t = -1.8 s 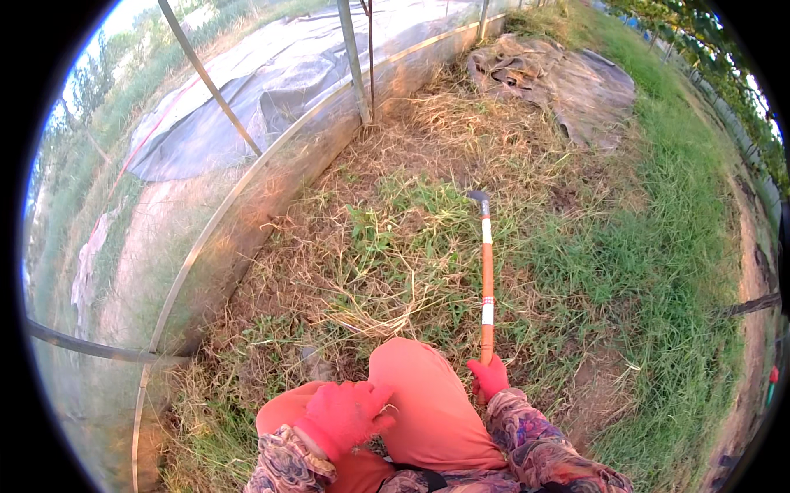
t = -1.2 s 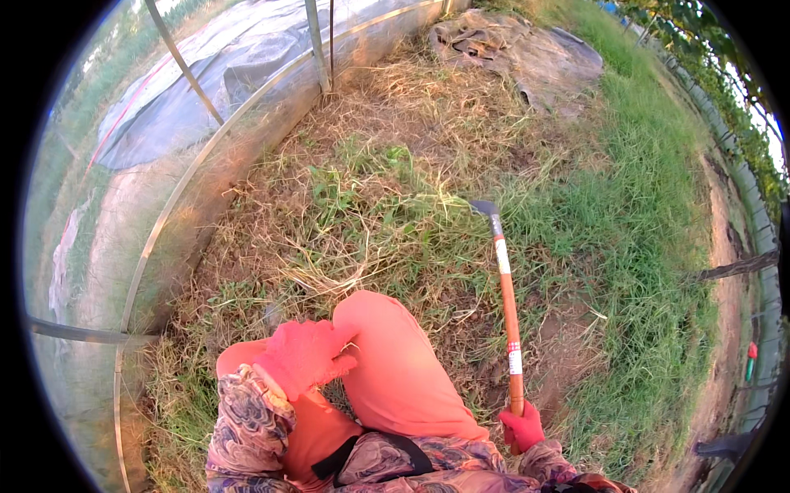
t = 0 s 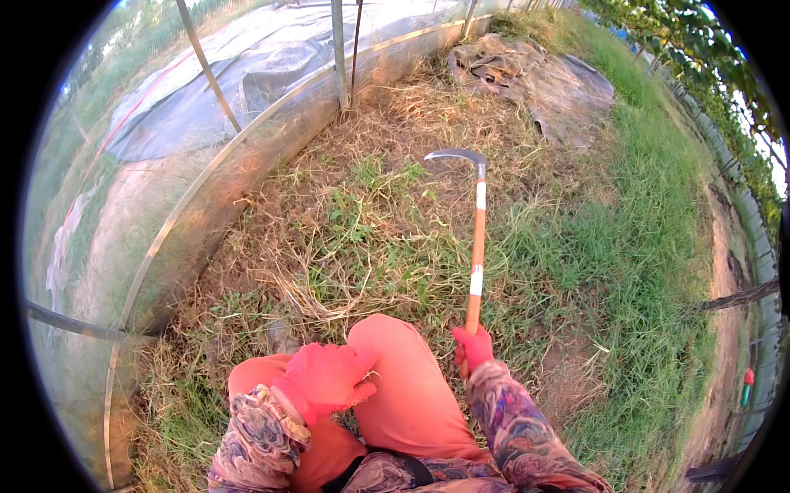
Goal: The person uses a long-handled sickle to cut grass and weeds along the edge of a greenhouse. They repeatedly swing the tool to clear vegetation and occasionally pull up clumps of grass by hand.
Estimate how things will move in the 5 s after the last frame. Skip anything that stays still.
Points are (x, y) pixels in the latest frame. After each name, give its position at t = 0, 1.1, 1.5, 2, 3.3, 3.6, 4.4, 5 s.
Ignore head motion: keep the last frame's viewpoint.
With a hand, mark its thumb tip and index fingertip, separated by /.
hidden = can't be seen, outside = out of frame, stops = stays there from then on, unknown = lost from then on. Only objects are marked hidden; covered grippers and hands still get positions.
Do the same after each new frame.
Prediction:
long-handled sickle with orange wooden handle: (479, 238) (421, 216) (441, 315) (418, 212) (482, 248) (473, 307) (473, 346) (488, 279)
left hand: (372, 391)/(366, 362) (365, 390)/(356, 368) (366, 397)/(358, 374) (368, 395)/(359, 370) (369, 382)/(365, 355) (354, 386)/(345, 362) (352, 392)/(350, 361) (343, 397)/(341, 360)
right hand: (454, 331)/(461, 333) (413, 299)/(418, 301) (448, 404)/(455, 402) (410, 300)/(416, 302) (458, 342)/(466, 345) (455, 398)/(464, 397) (469, 433)/(471, 431) (467, 334)/(474, 338)

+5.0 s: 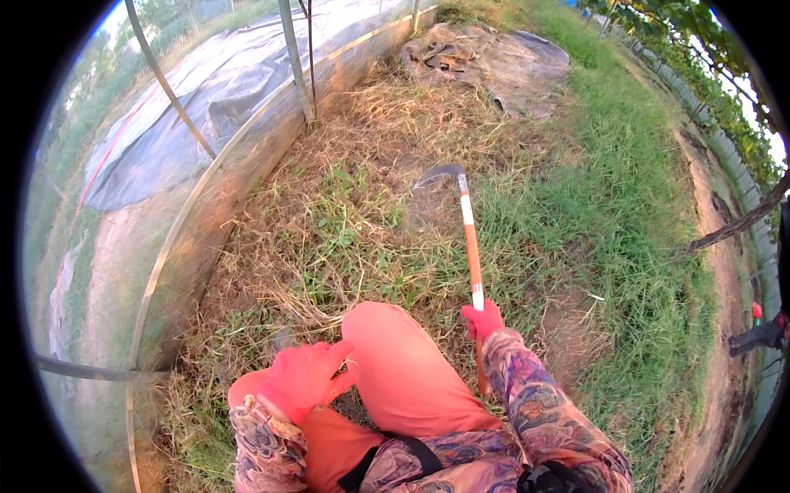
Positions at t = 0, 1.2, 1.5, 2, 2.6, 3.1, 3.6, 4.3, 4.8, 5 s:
long-handled sickle with orange wooden handle: (473, 253) (454, 324) (455, 257) (449, 304) (407, 239) (449, 262) (435, 304) (436, 298) (400, 233) (410, 285)
left hand: (353, 380)/(345, 346) (364, 382)/(358, 351) (379, 377)/(374, 349) (375, 379)/(368, 351) (376, 376)/(367, 349) (382, 384)/(377, 354) (376, 383)/(368, 356) (376, 378)/(363, 354) stops
right hand: (462, 308)/(470, 311) (459, 377)/(465, 373) (452, 313)/(459, 312) (452, 354)/(458, 354) (412, 287)/(420, 288) (446, 317)/(453, 319) (442, 349)/(448, 348) (440, 349)/(448, 350) (412, 291)/(418, 291) (430, 336)/(439, 332)

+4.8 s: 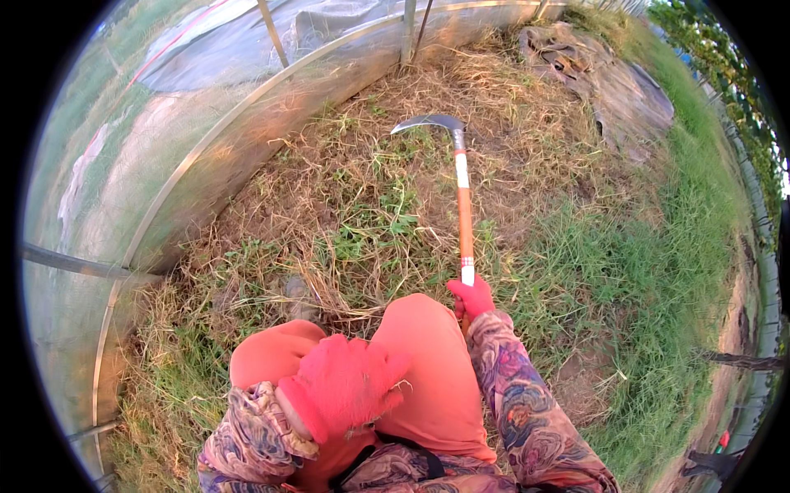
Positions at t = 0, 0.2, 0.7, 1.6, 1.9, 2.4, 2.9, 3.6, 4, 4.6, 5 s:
long-handled sickle with orange wooden handle: (464, 222) (448, 275) (474, 253) (519, 310) (511, 319) (484, 233) (489, 206) (465, 210) (511, 246) (450, 144) (568, 252)
left hand: (396, 392)/(394, 364) (395, 392)/(393, 362) (395, 389)/(394, 362) (379, 353)/(372, 317) (379, 372)/(378, 336) (450, 377)/(459, 354) (442, 410)/(449, 390) (422, 386)/(422, 371) (391, 395)/(385, 375) (410, 389)/(412, 368) (423, 402)/(426, 384)
right hand: (453, 289)/(459, 290) (448, 336)/(458, 333) (461, 321)/(467, 321) (486, 365)/(492, 366) (482, 369)/(487, 370) (463, 287)/(470, 292) (474, 267)/(481, 268) (447, 268)/(458, 269) (480, 305)/(488, 310) (487, 193)/(496, 189) (577, 305)/(587, 302)

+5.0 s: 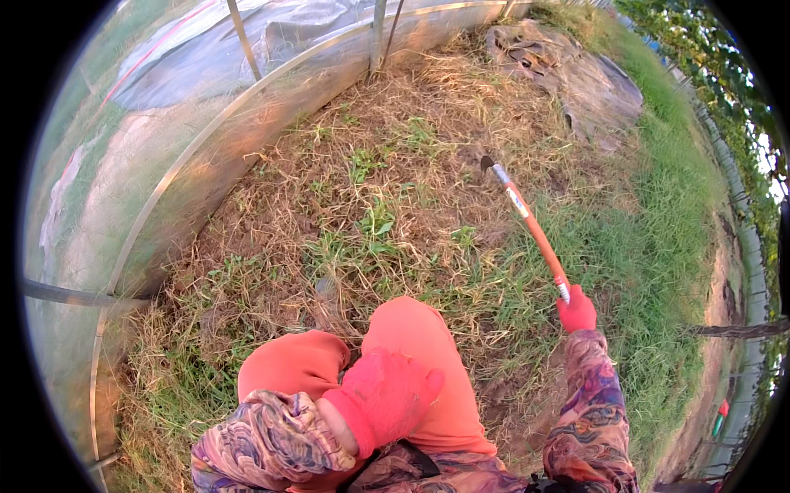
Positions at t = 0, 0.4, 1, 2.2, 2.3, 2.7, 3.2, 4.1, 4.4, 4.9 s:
long-handled sickle with orange wooden handle: (543, 244) (506, 191) (523, 271) (540, 216) (517, 209) (495, 308) (542, 236) (550, 254) (492, 308) (580, 241)
left hand: (421, 401)/(421, 384) (420, 396)/(415, 378) (424, 406)/(429, 379) (435, 391)/(430, 373) (434, 393)/(430, 375) (433, 392)/(430, 369) (429, 396)/(426, 371) (428, 383)/(428, 359) (419, 384)/(419, 361) (428, 399)/(431, 375)
right hand: (557, 294)/(567, 291) (487, 237)/(491, 248) (503, 324)/(507, 330) (498, 247)/(498, 253) (479, 242)/(481, 248) (483, 385)/(489, 384) (506, 310)/(509, 308) (514, 334)/(517, 331) (482, 411)/(484, 400) (534, 274)/(532, 281)

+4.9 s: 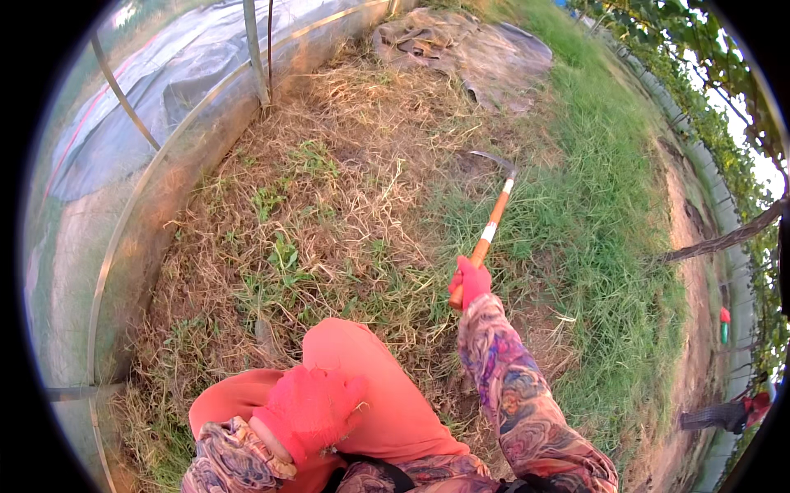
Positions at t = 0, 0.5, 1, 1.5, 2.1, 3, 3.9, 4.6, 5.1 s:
long-handled sickle with orange wooden handle: (497, 211) (420, 241) (424, 157) (322, 248) (370, 291) (276, 180) (397, 265) (439, 276) (451, 326)
left hand: (357, 414)/(352, 390) (356, 424)/(353, 403) (366, 419)/(359, 411) (366, 426)/(362, 409) (348, 392)/(346, 379) (355, 393)/(354, 378) (318, 388)/(308, 374) (287, 384)/(284, 352) (258, 379)/(248, 352)
right hand: (458, 259)/(460, 265) (421, 336)/(421, 332) (395, 199)/(399, 210) (369, 329)/(370, 324) (423, 380)/(425, 369) (312, 258)/(323, 256) (429, 376)/(436, 375) (444, 381)/(454, 380) (459, 430)/(466, 422)

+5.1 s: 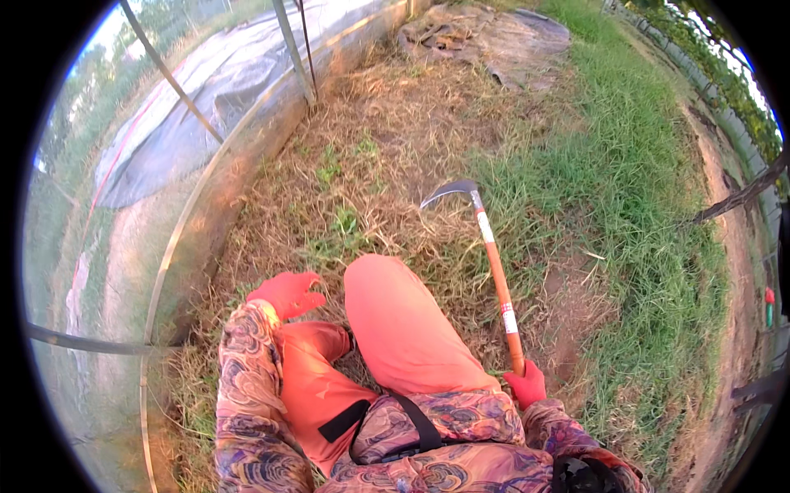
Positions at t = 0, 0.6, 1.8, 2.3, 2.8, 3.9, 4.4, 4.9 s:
long-handled sickle with orange wooden handle: (497, 272) (532, 159) (457, 127) (482, 131) (469, 130) (467, 126) (472, 125) (509, 164)
clump of cut grass and weeds: hidden (449, 199) (416, 216) (341, 143) hidden hidden hidden hidden
clump of cut grass and weeds: hidden hidden hidden (391, 231) (394, 229) (321, 184) stops
small handful of dry grass: hidden hidden hidden hidden hidden hidden (390, 246) (264, 235)
left hand: (320, 302)/(314, 284) (305, 297)/(298, 279) (433, 242)/(432, 240) (310, 154)/(296, 126) (405, 289)/(416, 245) (379, 259)/(383, 231) (393, 257)/(388, 253) (254, 239)/(257, 231)
right hand: (505, 375)/(513, 371) (606, 221)/(607, 207) (527, 116)/(537, 115) (548, 118)/(556, 115) (538, 112)/(547, 112) (534, 107)/(546, 104) (532, 111)/(552, 110) (594, 211)/(594, 205)

